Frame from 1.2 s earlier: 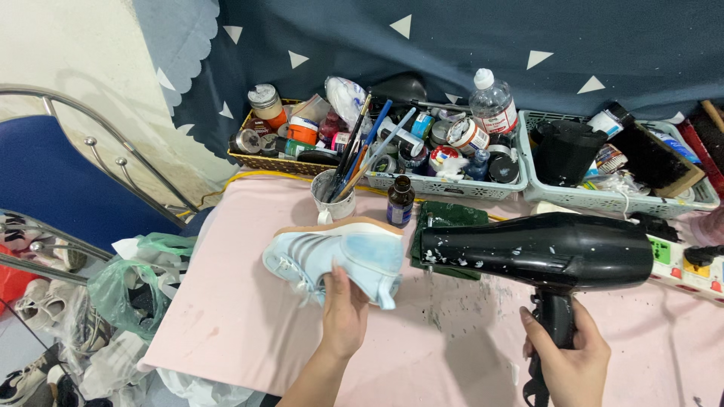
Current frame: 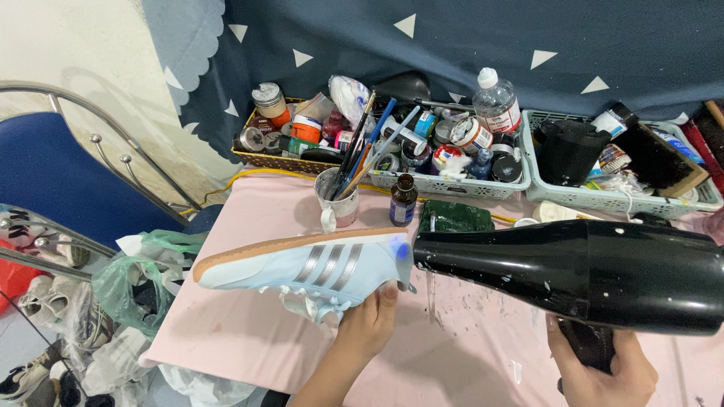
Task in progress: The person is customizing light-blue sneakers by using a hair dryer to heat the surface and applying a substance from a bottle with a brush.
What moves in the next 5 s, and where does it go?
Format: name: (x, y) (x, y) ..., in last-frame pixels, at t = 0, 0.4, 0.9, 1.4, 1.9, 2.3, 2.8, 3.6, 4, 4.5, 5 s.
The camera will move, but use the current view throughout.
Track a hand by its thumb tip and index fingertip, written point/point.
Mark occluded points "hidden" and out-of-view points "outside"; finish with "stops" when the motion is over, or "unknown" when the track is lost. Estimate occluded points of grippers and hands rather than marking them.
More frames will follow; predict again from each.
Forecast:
light-blue sneaker with silver stripes: (311, 271) (314, 273) (320, 274) (319, 274) (314, 261) (306, 265) (346, 227) (514, 214) (517, 216) (516, 223) (527, 223)
black hair dryer: (583, 277) (587, 271) (566, 266) (569, 263) (567, 273) (536, 279) (550, 276) stops
left hand: (391, 287)/(388, 277) (394, 290)/(386, 280) (401, 296)/(395, 291) (397, 295)/(393, 288) (352, 280)/(324, 254) (317, 297)/(294, 263) (393, 312)/(398, 300) (492, 264)/(491, 207) (506, 274)/(521, 226) (513, 312)/(524, 260) (507, 341)/(530, 303)
right hand: (553, 322)/(583, 296) (562, 315)/(584, 303) (548, 323)/(573, 299) (548, 317)/(570, 302) (549, 323)/(567, 322) (531, 327)/(564, 328) (559, 318)/(570, 282) (541, 230)/(496, 211) (537, 245)/(502, 217) (521, 250)/(489, 234) (513, 249)/(483, 238)

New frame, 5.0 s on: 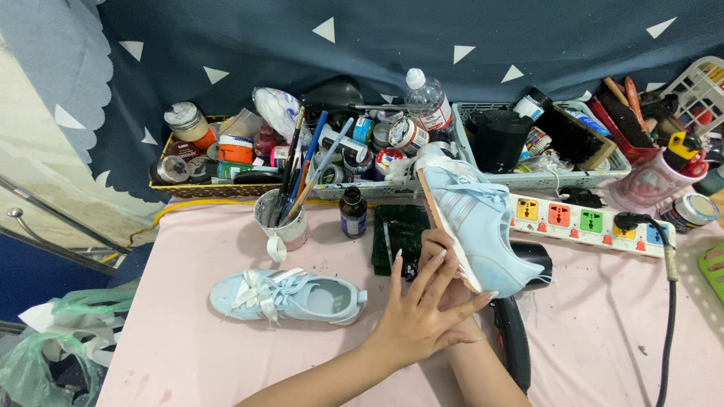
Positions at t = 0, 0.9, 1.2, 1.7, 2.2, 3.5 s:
light-blue sneaker with silver stripes: (473, 220) (414, 218) (415, 217) (476, 228) (445, 257) (277, 346)
light-blue sneaker with white ribbon laces: (287, 297) (287, 297) (287, 297) (277, 299) (254, 299) (272, 285)
left hand: (473, 340)/(488, 298) (386, 287)/(368, 251) (366, 281)/(367, 259) (361, 318)/(342, 290) (334, 322)/(328, 299) (205, 327)/(197, 315)
right hand: (463, 246)/(435, 240) (432, 239)/(421, 215) (420, 248)/(429, 217) (492, 259)/(465, 235) (467, 243)/(411, 235) (368, 340)/(359, 319)

